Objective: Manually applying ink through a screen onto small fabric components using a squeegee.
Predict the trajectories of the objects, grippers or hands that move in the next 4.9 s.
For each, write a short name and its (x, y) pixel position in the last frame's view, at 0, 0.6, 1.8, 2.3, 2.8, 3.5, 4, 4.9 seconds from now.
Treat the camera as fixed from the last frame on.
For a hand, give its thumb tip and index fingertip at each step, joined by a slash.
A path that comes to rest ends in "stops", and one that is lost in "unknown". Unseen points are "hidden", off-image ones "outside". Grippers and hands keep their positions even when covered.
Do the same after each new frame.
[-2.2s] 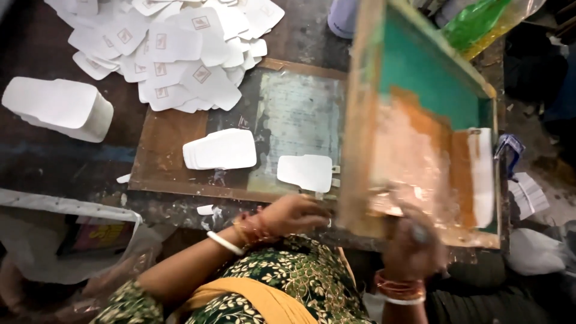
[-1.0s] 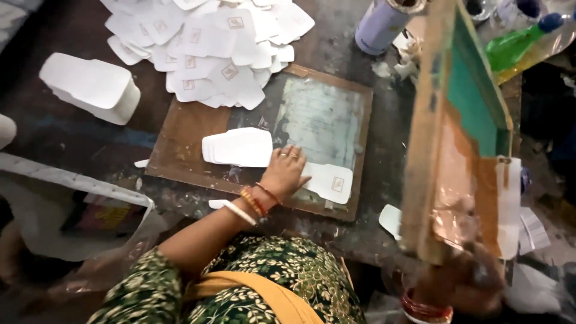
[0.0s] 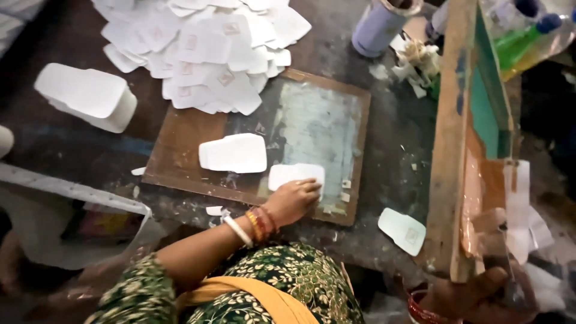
wooden printing screen with green mesh: (474, 144) (472, 147) (410, 160) (442, 150) (442, 142) (466, 144) (412, 155) (417, 158)
small ink-covered squeegee: (491, 234) (486, 235) (361, 224) (433, 233) (446, 231) (484, 238) (376, 220) (374, 230)
white fabric piece: (296, 177) (315, 178) (307, 182) (313, 154) (228, 33) stops
white fabric piece: (234, 153) (234, 153) (234, 153) (234, 153) (227, 154) (314, 174) (306, 178) (306, 178)
left hand: (311, 198)/(317, 192) (330, 206)/(337, 200) (311, 247)/(306, 236) (290, 141)/(287, 138) (256, 168)/(256, 160) (326, 203)/(336, 194) (310, 214)/(309, 222) (317, 246)/(314, 234)
right hand: (491, 284)/(508, 273) (496, 269)/(508, 267) (362, 228)/(367, 223) (441, 275)/(452, 266) (404, 271)/(443, 247) (490, 270)/(503, 267) (379, 227)/(384, 222) (369, 230)/(376, 222)

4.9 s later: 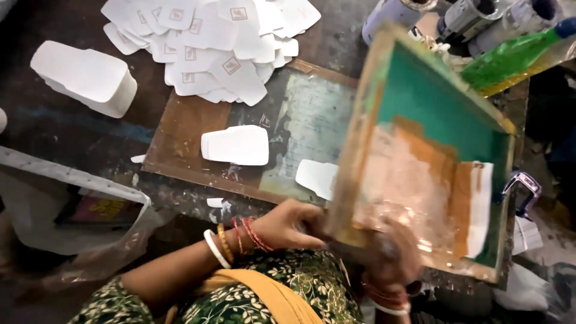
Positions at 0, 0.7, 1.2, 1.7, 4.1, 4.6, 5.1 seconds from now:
wooden printing screen with green mesh: (425, 157) (450, 143) (467, 142) (468, 146) hidden hidden (471, 148)
small ink-covered squeegee: (378, 229) (454, 231) (479, 235) (486, 239) hidden hidden (484, 239)
white fabric piece: (318, 177) (219, 34) (213, 40) stops
white fabric piece: (236, 145) (236, 145) (286, 169) (315, 175) (234, 16) stops
white fabric piece: hidden hidden (227, 145) (227, 145) (220, 155) (325, 162) (316, 187)
left hand: (318, 243)/(315, 230) (248, 130)/(239, 119) (300, 187)/(300, 180) (326, 202)/(333, 193) (257, 154)/(256, 149) (332, 183)/(336, 178) (326, 204)/(330, 199)
right hand: (373, 229)/(381, 221) (445, 258)/(454, 249) (482, 270)/(494, 264) (494, 274)/(504, 269) unknown

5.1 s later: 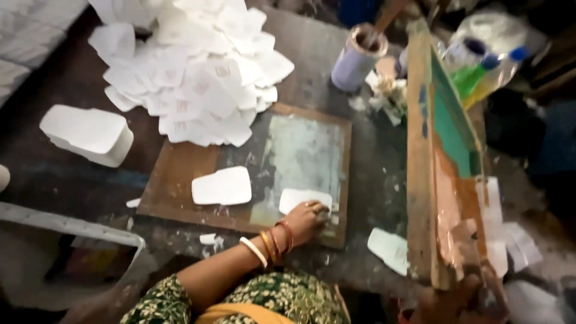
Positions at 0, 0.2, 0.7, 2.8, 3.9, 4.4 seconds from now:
wooden printing screen with green mesh: (445, 162) (439, 158) (384, 187) hidden (442, 166) (385, 187)
small ink-covered squeegee: (466, 243) (447, 244) (325, 186) hidden (459, 239) (326, 197)
white fabric piece: (305, 201) (228, 70) stops
white fabric piece: (221, 186) (221, 186) (221, 186) (222, 180) (304, 196) (180, 54)
left hand: (323, 226)/(327, 221) (322, 244)/(329, 240) (289, 257)/(274, 243) (247, 193)/(242, 178) (317, 226)/(326, 222) (291, 258)/(274, 244)
right hand: (469, 313)/(475, 306) (449, 266)/(457, 264) (327, 193)/(326, 186) unknown

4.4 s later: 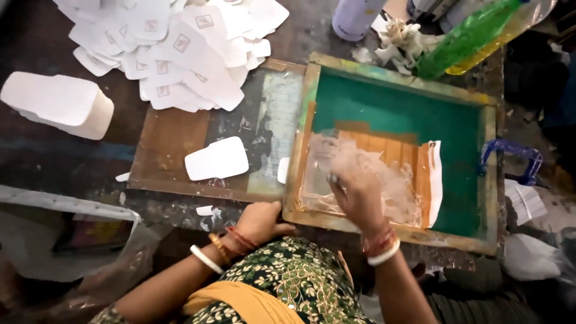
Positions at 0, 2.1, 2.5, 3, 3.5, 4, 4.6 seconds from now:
wooden printing screen with green mesh: (394, 153) (468, 127) (473, 137) (466, 123) (390, 150) (390, 150) (384, 152)
small ink-covered squeegee: (328, 167) (455, 211) (469, 218) (466, 208) (381, 190) (332, 187) (322, 202)
white fabric piece: (217, 159) (306, 142) (307, 160) (306, 164) (284, 171) stops
left hand: (293, 229)/(275, 216) (320, 168)/(328, 158) (322, 189)/(330, 182) (325, 192)/(328, 189) (294, 228)/(276, 218) (294, 229)/(276, 220) (291, 230)/(282, 219)
right hand: (331, 180)/(332, 172) (463, 263)/(458, 252) (470, 241)/(451, 232) (472, 235)/(480, 232) (375, 198)/(376, 198) (334, 191)/(336, 187) (328, 225)/(323, 211)

